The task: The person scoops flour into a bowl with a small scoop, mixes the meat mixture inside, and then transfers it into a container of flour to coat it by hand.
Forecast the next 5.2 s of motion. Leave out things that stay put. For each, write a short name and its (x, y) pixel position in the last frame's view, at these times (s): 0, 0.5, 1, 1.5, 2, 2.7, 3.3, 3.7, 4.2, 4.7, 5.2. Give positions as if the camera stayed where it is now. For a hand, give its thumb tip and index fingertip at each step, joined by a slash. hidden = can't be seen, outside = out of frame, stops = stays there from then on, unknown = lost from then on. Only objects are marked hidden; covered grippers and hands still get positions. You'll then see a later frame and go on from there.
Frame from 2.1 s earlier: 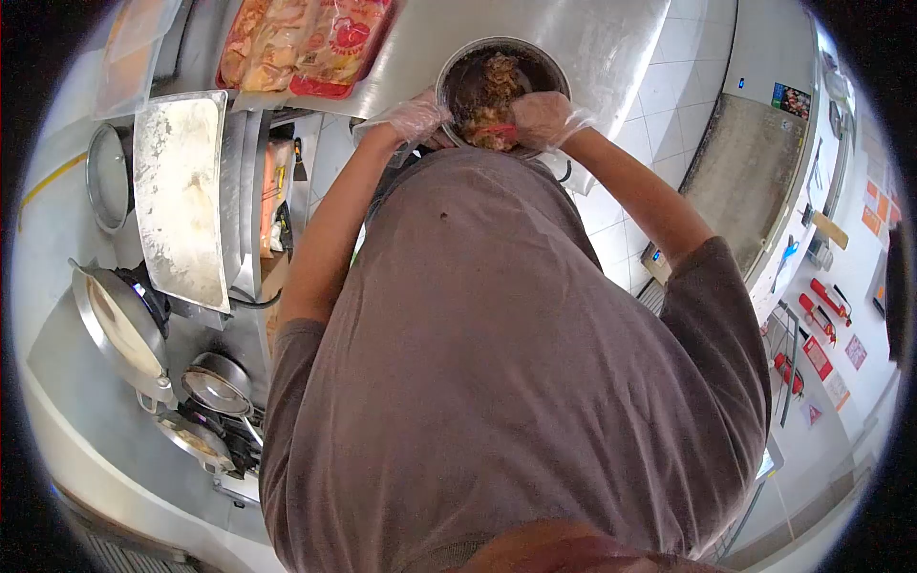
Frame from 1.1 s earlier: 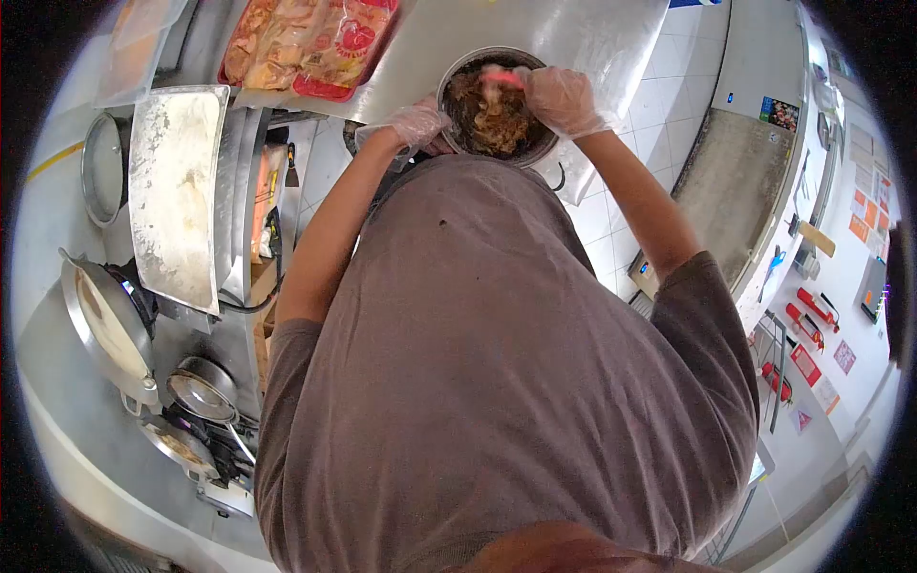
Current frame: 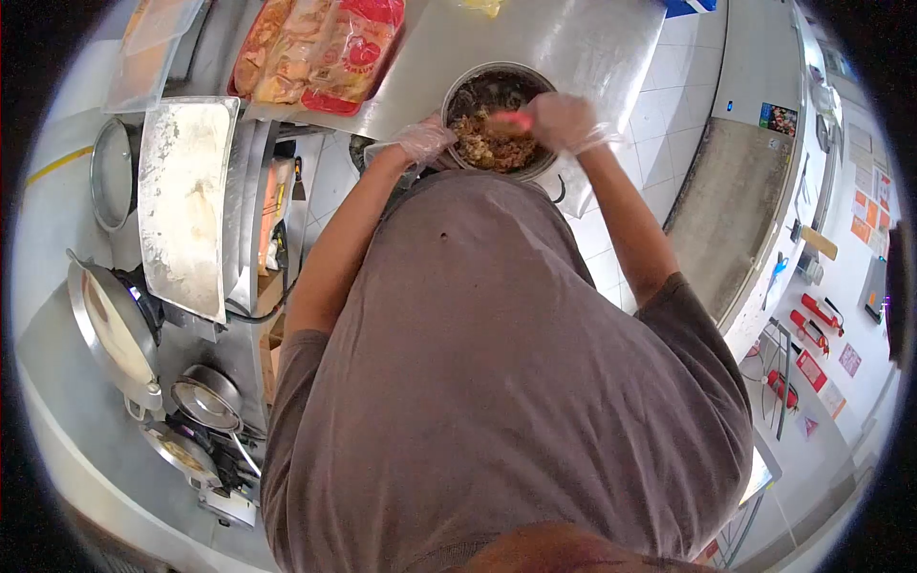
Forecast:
round metal mixing bowl: (503, 120) (505, 121) (503, 121) (405, 97) (155, 214) (175, 231) (164, 235) (146, 234) (161, 239) (309, 171) (270, 205)
small pink plastic scoop: (510, 122) (493, 146) (495, 129) (413, 90) (123, 180) (115, 186) (129, 180) (103, 211) (127, 252) (290, 174) (238, 173)
brown meat mixture: (490, 140) (480, 138) (487, 145) (401, 126) (164, 217) (176, 222) (164, 224) (149, 226) (172, 243) (324, 192) (283, 217)
left hand: (449, 145)/(453, 125) (442, 145)/(446, 144) (457, 143)/(454, 144) (378, 169)/(377, 157) (211, 263)/(207, 244) (201, 265)/(203, 262) (184, 260)/(192, 260) (173, 256)/(173, 256) (182, 287)/(194, 277) (308, 247)/(302, 231) (298, 255)/(301, 244)
right hand: (513, 117)/(547, 129) (498, 148)/(514, 145) (517, 136)/(527, 138) (448, 99)/(446, 94) (128, 176)/(137, 162) (110, 173)/(113, 167) (124, 165)/(131, 159) (93, 194)/(99, 186) (123, 216)/(113, 234) (311, 154)/(316, 136) (253, 152)/(255, 142)

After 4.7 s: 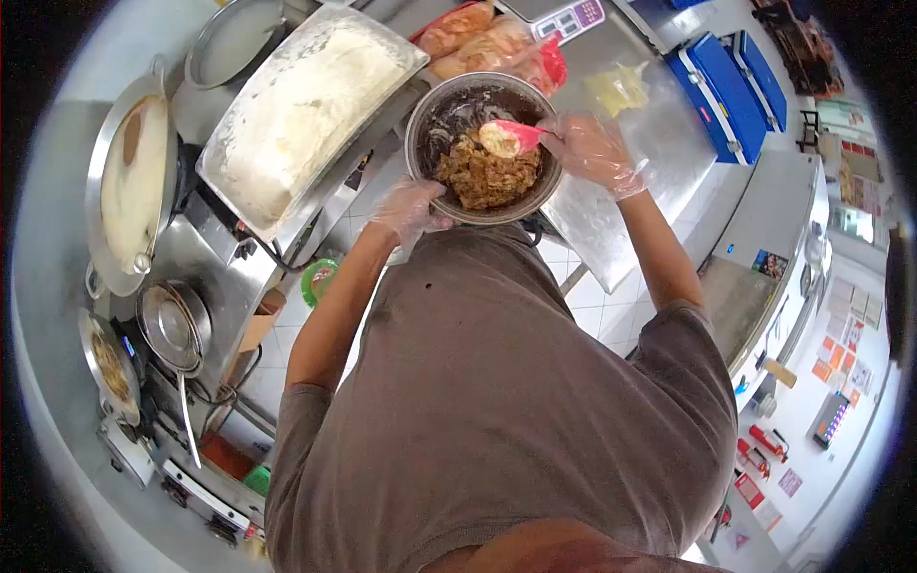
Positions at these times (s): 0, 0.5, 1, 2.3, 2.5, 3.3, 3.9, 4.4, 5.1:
round metal mixing bowl: (484, 149) (458, 150) (391, 199) (377, 197) (383, 193) (551, 160) (620, 181) (612, 185) (626, 184)
small pink plastic scoop: (513, 138) (461, 106) (275, 169) (289, 147) (298, 138) (591, 161) (636, 186) (629, 203) (630, 173)
brown meat mixture: (486, 172) (464, 166) (391, 211) (373, 209) (379, 204) (543, 173) (611, 195) (600, 195) hidden
left hand: (444, 207)/(439, 192) (443, 206)/(440, 201) (388, 263)/(379, 248) (368, 265)/(361, 251) (370, 252)/(365, 242) (517, 182)/(515, 186) (596, 192)/(592, 192) (591, 196)/(578, 199) (625, 187)/(627, 202)
right hand: (549, 136)/(552, 128) (500, 102)/(492, 97) (283, 149)/(285, 144) (300, 135)/(313, 134) (312, 127)/(325, 128) (618, 163)/(620, 163) (650, 203)/(652, 207) (644, 218)/(636, 221) (638, 197)/(631, 187)

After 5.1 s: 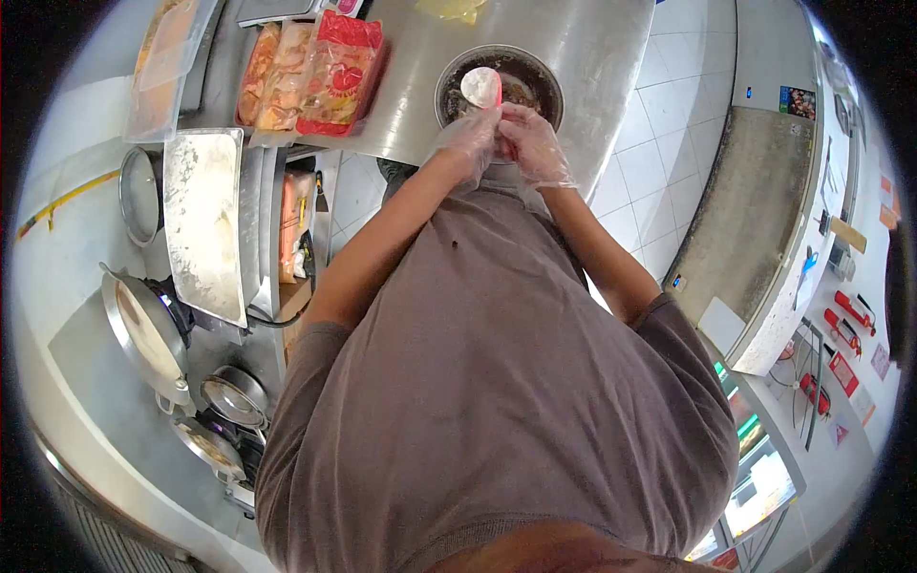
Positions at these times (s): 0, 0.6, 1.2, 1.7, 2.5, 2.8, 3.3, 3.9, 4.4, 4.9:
round metal mixing bowl: (500, 100) (500, 100) (500, 100) (500, 100) (503, 108) (502, 120) (507, 127) stops
small pink plastic scoop: (484, 90) (494, 111) (464, 124) (491, 96) (497, 83) (473, 127) (485, 144) (515, 133) (496, 112) (497, 117)
brown meat mixture: hidden hidden (497, 124) (494, 124) (491, 125) (489, 149) (493, 147) stops
left hand: (496, 108)/(512, 123) (484, 147)/(484, 146) (446, 150)/(443, 151) (498, 127)/(495, 141) (454, 142)/(441, 128) (436, 116)/(434, 112) (444, 113)/(441, 115) (451, 119)/(448, 112) stops
right hand: (499, 119)/(490, 110) (483, 134)/(488, 129) (517, 102)/(517, 92) (498, 111)/(488, 120) (526, 86)/(530, 86) (495, 122)/(497, 121) (515, 147)/(520, 146) (532, 139)/(541, 140) (502, 149)/(503, 148) (510, 132)/(517, 132)

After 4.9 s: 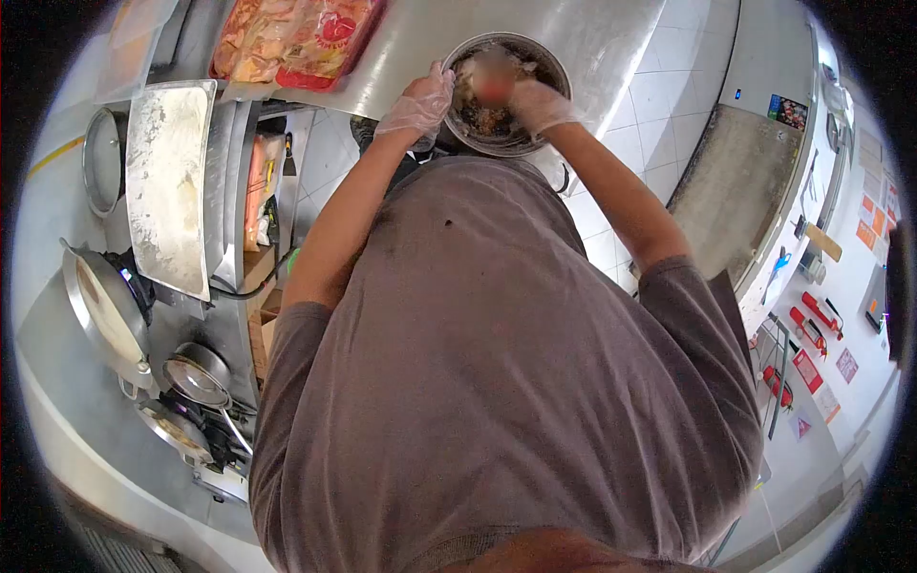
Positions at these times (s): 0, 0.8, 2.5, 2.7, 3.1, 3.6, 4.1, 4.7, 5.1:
round metal mixing bowl: (504, 95) (505, 94) (511, 104) (510, 102) (511, 104) (509, 102) (512, 107) stops
small pink plastic scoop: (494, 83) (512, 81) (482, 91) (516, 83) hidden hidden hidden (536, 110) (512, 94)
brown meat mixture: (490, 112) (497, 111) (488, 85) hidden hidden hidden hidden (505, 133) (507, 136)
left hand: (449, 83)/(438, 73) (452, 75)/(442, 73) (461, 76)/(450, 77) stops
right hand: (507, 101)/(513, 101) (524, 89)/(532, 84) (488, 120)/(492, 122) (522, 109)/(520, 117) (534, 102)/(538, 108) (495, 110)/(505, 110) (511, 131)/(516, 119) (544, 97)/(551, 93) (539, 109)/(546, 107)

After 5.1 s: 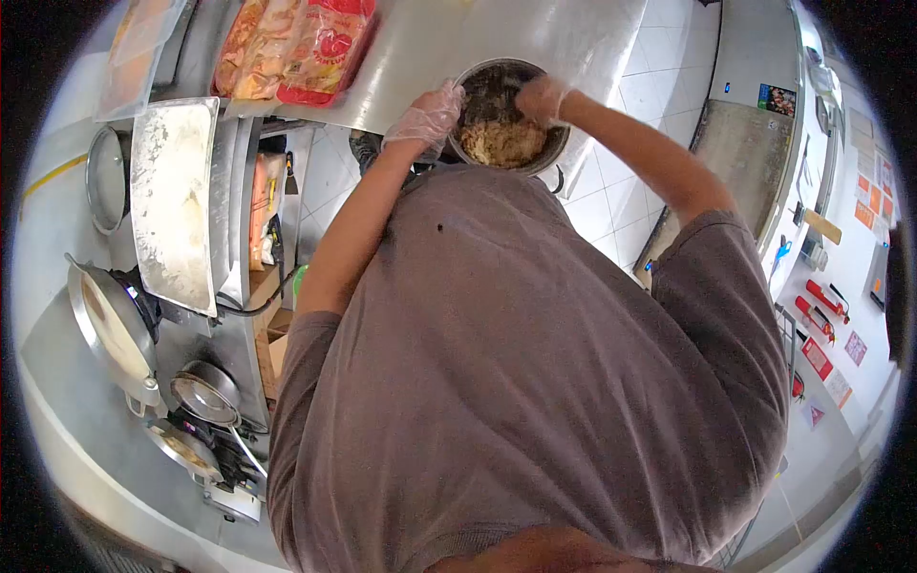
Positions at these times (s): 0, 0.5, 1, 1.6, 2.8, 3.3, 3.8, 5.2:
round metal mixing bowl: (509, 117) (504, 108) (504, 100) (506, 101) (509, 114) (512, 116) (507, 119) (154, 254)
small pink plastic scoop: (505, 101) (477, 87) (519, 85) (516, 79) hidden (509, 103) (506, 127) (117, 305)
brown meat mixture: (503, 142) (482, 86) (505, 100) (509, 110) (509, 129) (513, 140) (516, 152) (165, 243)
left hand: (459, 91)/(450, 91) (454, 95)/(444, 101) (451, 89)/(438, 87) (447, 89)/(442, 86) (462, 99)/(452, 91) (463, 127)/(458, 137) (455, 136)/(455, 135) (154, 309)/(150, 303)
right hand: (532, 114)/(539, 112) (484, 129)/(483, 127) (544, 92)/(549, 97) (526, 88)/(537, 92) (519, 87)/(527, 85) (525, 129)/(537, 124) (534, 139)/(524, 126) (131, 298)/(135, 281)

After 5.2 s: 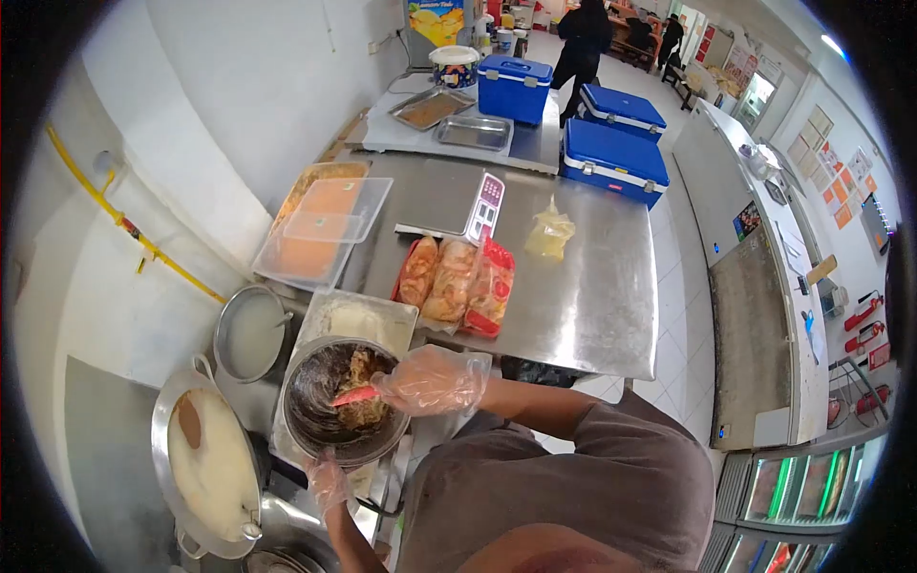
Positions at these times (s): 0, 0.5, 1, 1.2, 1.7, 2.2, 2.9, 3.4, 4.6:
round metal mixing bowl: (345, 401) (324, 402) (296, 378) (301, 382) (310, 386) (306, 376) (294, 369) (272, 384) (298, 497)
small pink plastic scoop: (358, 394) (331, 385) (315, 338) (294, 362) (308, 388) (321, 382) (299, 401) (315, 392) (312, 460)
brown meat mixture: (362, 397) (333, 416) (299, 391) (304, 394) (319, 396) (309, 394) (282, 393) (295, 401) (315, 471)
left hand: (327, 449)/(315, 445) (289, 434)/(279, 429) (268, 401)/(251, 380) (271, 403)/(256, 381) (273, 400)/(262, 383) (278, 386)/(266, 366) (263, 390)/(253, 362) (246, 403)/(234, 384) (279, 543)/(272, 546)
right hand: (391, 391)/(396, 381) (360, 380)/(367, 371) (344, 329)/(344, 324) (319, 353)/(319, 353) (317, 365)/(318, 363) (345, 377)/(347, 373) (305, 404)/(304, 401) (321, 390)/(320, 396) (347, 351)/(352, 351)

